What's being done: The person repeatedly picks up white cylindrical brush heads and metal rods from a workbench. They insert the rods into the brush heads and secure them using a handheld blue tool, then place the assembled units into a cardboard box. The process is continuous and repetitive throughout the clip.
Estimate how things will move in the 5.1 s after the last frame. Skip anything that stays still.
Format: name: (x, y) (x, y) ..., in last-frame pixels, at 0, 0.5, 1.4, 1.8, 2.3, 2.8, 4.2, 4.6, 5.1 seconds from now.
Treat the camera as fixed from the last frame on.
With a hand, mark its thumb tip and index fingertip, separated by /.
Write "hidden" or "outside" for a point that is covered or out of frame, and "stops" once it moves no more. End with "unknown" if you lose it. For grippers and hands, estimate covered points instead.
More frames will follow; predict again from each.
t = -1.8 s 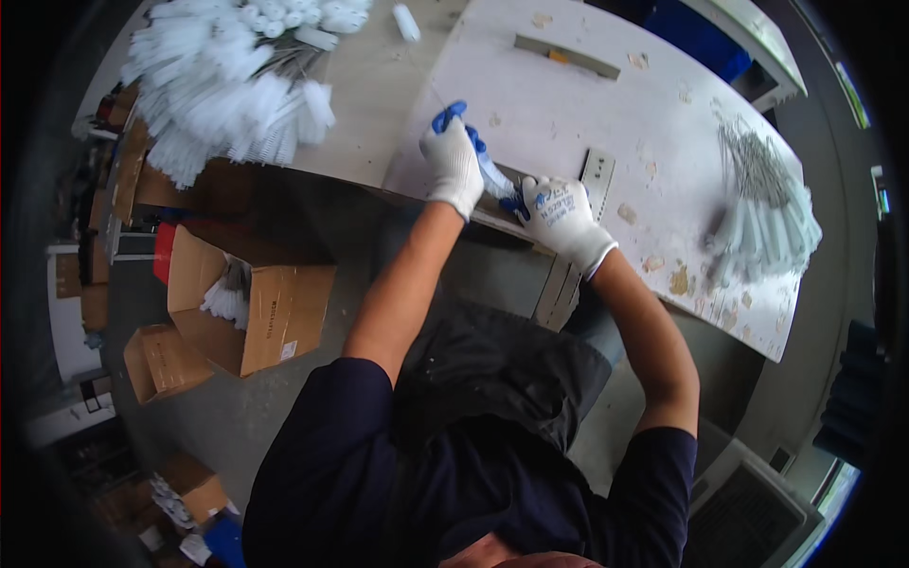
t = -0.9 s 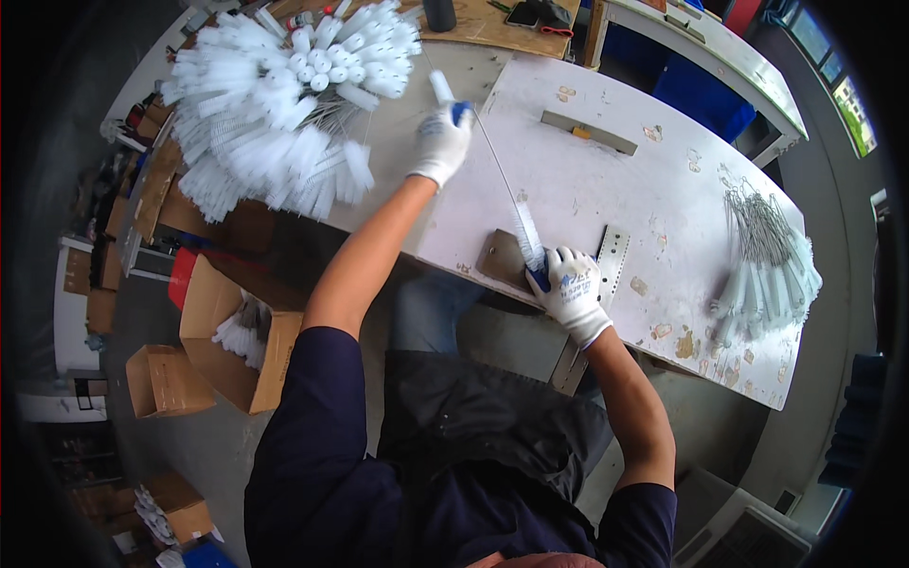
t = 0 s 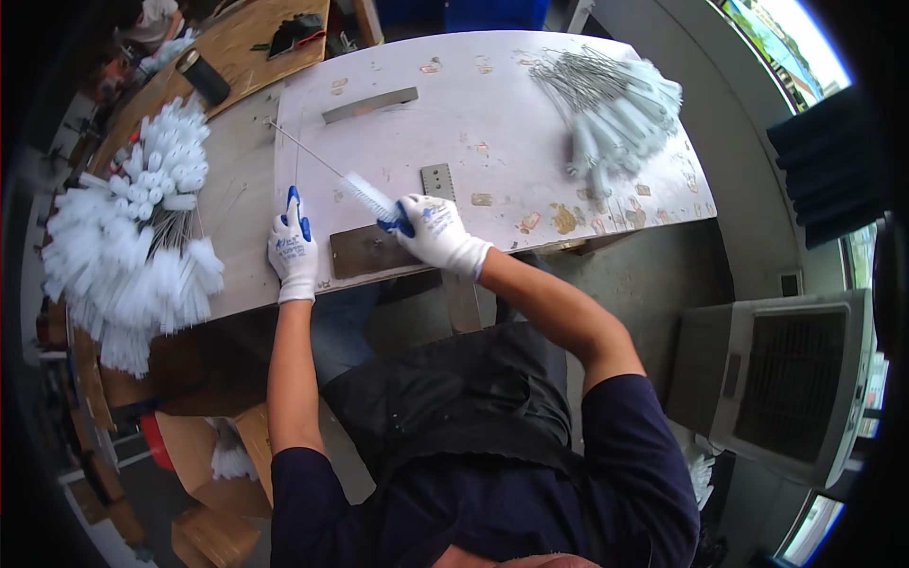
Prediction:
white bristle brush with wire stem: (366, 195) (640, 122) hidden hidden hidden hidden hidden hidden hidden
white bristle brush with wire stem: (294, 224) (293, 223) (299, 215) (349, 202) (349, 206) (350, 208) (352, 212) (412, 291) (402, 292)
left hand: (305, 222)/(293, 195) (305, 218)/(287, 197) (306, 220)/(287, 197) (350, 191)/(350, 171) (354, 172)/(363, 169) (358, 169)/(371, 166) (369, 178)/(365, 176) (431, 270)/(439, 266) (422, 276)/(434, 290)
right hand: (394, 229)/(406, 215) (652, 143)/(668, 125) (645, 118)/(663, 108) (399, 224)/(407, 214) (375, 205)/(377, 203) (385, 205)/(383, 206) (397, 240)/(394, 227) (396, 235)/(408, 232) (398, 234)/(419, 236)

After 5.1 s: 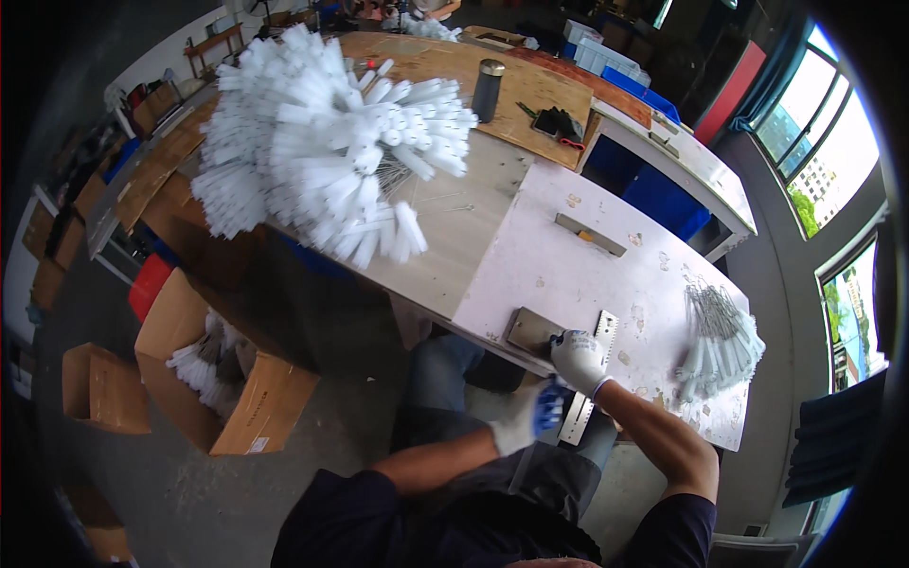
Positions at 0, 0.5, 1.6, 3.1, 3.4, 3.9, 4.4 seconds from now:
white bristle brush with wire stem: (555, 381) (532, 354) (509, 314) (536, 301) (546, 294) (664, 316) hidden
white bristle brush with wire stem: hidden hidden hidden (371, 212) (438, 240) (475, 308) (478, 304)
left hand: (554, 378)/(557, 393) (512, 361)/(512, 372) (488, 294)/(498, 297) (400, 209)/(402, 192) (468, 228)/(475, 211) (502, 271)/(496, 249) (503, 264)/(497, 269)
right hand: (557, 337)/(563, 347) (539, 362)/(556, 343) (531, 337)/(545, 336) (536, 337)/(552, 328) (542, 328)/(554, 325) (662, 348)/(669, 345) (676, 348)/(684, 341)

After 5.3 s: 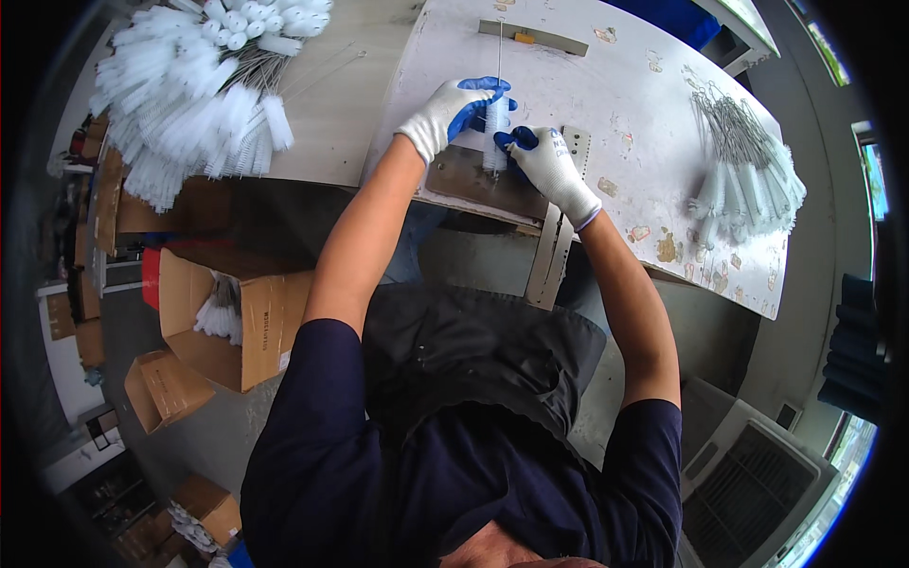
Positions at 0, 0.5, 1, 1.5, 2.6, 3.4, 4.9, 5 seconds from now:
white bristle brush with wire stem: (496, 131) (496, 140) (499, 134) (476, 166) (497, 197) (454, 154) (474, 131) (477, 132)
left hand: (495, 95)/(511, 88) (503, 105)/(508, 92) (518, 112)/(522, 99) (465, 134)/(470, 123) (472, 213)/(475, 225) (415, 130)/(421, 117) (322, 71)/(324, 49) (326, 68)/(327, 48)
right hand: (502, 140)/(508, 146) (508, 159)/(517, 144) (507, 175)/(503, 160) (507, 185)/(516, 183) (525, 199)/(525, 170) (486, 180)/(507, 175) (493, 184)/(507, 163) (492, 183)/(507, 163)

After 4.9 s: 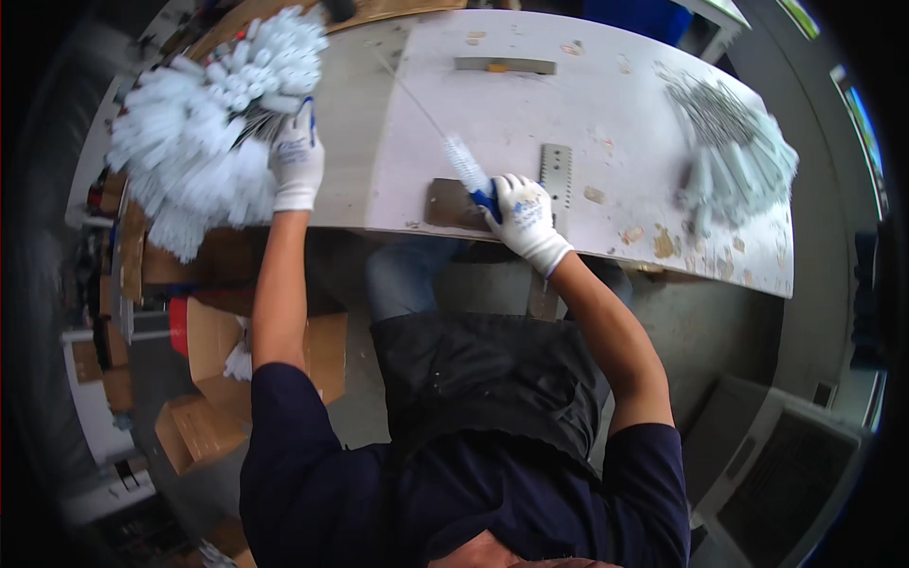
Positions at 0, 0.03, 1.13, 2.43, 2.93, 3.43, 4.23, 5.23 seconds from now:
white bristle brush with wire stem: hidden hidden (428, 192) (488, 169) (500, 162) (477, 217) (481, 228) (458, 197)
left hand: (322, 123)/(320, 103) (325, 120)/(323, 102) (416, 136)/(424, 131) (493, 126)/(506, 125) (520, 136)/(528, 139) (473, 212)/(480, 209) (453, 254)/(462, 269) (424, 153)/(434, 146)
right hand: (488, 211)/(499, 189) (487, 209)/(498, 188) (629, 174)/(640, 167) (509, 195)/(503, 160) (501, 208)/(496, 190) (500, 209)/(512, 207) (496, 233)/(511, 202) (489, 215)/(501, 205)

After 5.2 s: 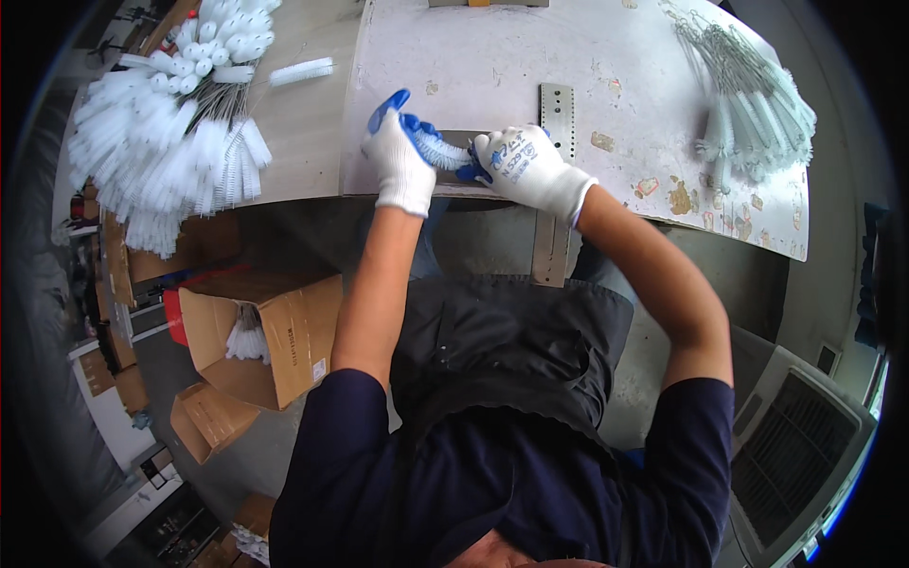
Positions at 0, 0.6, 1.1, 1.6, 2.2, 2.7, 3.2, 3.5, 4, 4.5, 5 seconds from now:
white bristle brush with wire stem: (443, 152) (454, 114) (443, 126) (435, 120) (761, 112) hidden hidden hidden hidden hidden hidden
white bristle brush with wire stem: (301, 71) (301, 71) (338, 90) (377, 137) (389, 132) (388, 137) (453, 97) (468, 100) (471, 101) (480, 117) (473, 101)
left hand: (397, 106)/(409, 97) (455, 70)/(466, 74) (326, 85)/(319, 76) (372, 102)/(347, 80) (378, 105)/(361, 83) (400, 111)/(359, 89) (445, 57)/(453, 53) (468, 64)/(475, 59) (477, 69)/(481, 63) (486, 75)/(484, 70) (491, 74)/(482, 72)
right hand: (480, 170)/(494, 157) (467, 163)/(487, 151) (468, 168)/(481, 149) (459, 160)/(475, 147) (755, 141)/(771, 134) (562, 148)/(575, 145) (464, 132)/(482, 130) (479, 127)/(489, 134) (482, 126)/(491, 132) (512, 133)/(511, 124) (510, 156)/(472, 128)

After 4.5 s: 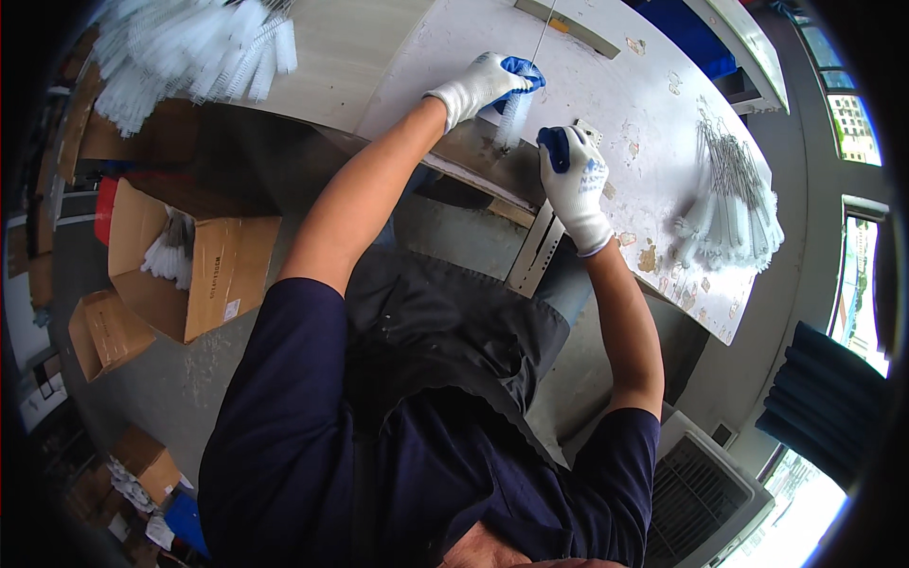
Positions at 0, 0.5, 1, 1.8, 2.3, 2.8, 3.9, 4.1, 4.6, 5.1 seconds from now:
white bristle brush with wire stem: (514, 118) (517, 102) (527, 113) (504, 214) (489, 175) (470, 169) (501, 121) (521, 125) (482, 110) (513, 101)
left hand: (537, 86)/(534, 81) (542, 88)/(530, 81) (553, 101)/(547, 101) (517, 193)/(537, 199) (459, 186)/(454, 207) (439, 175)/(439, 186) (514, 87)/(523, 97) (542, 100)/(546, 113) (330, 16)/outside (293, 2)/outside
right hand: (538, 145)/(541, 137) (522, 163)/(501, 124) (513, 160)/(509, 142) (506, 155)/(512, 159) (509, 172)/(519, 162) (511, 170)/(515, 157) (489, 175)/(508, 160) (492, 171)/(512, 159) (483, 158)/(503, 147) (499, 150)/(520, 140)

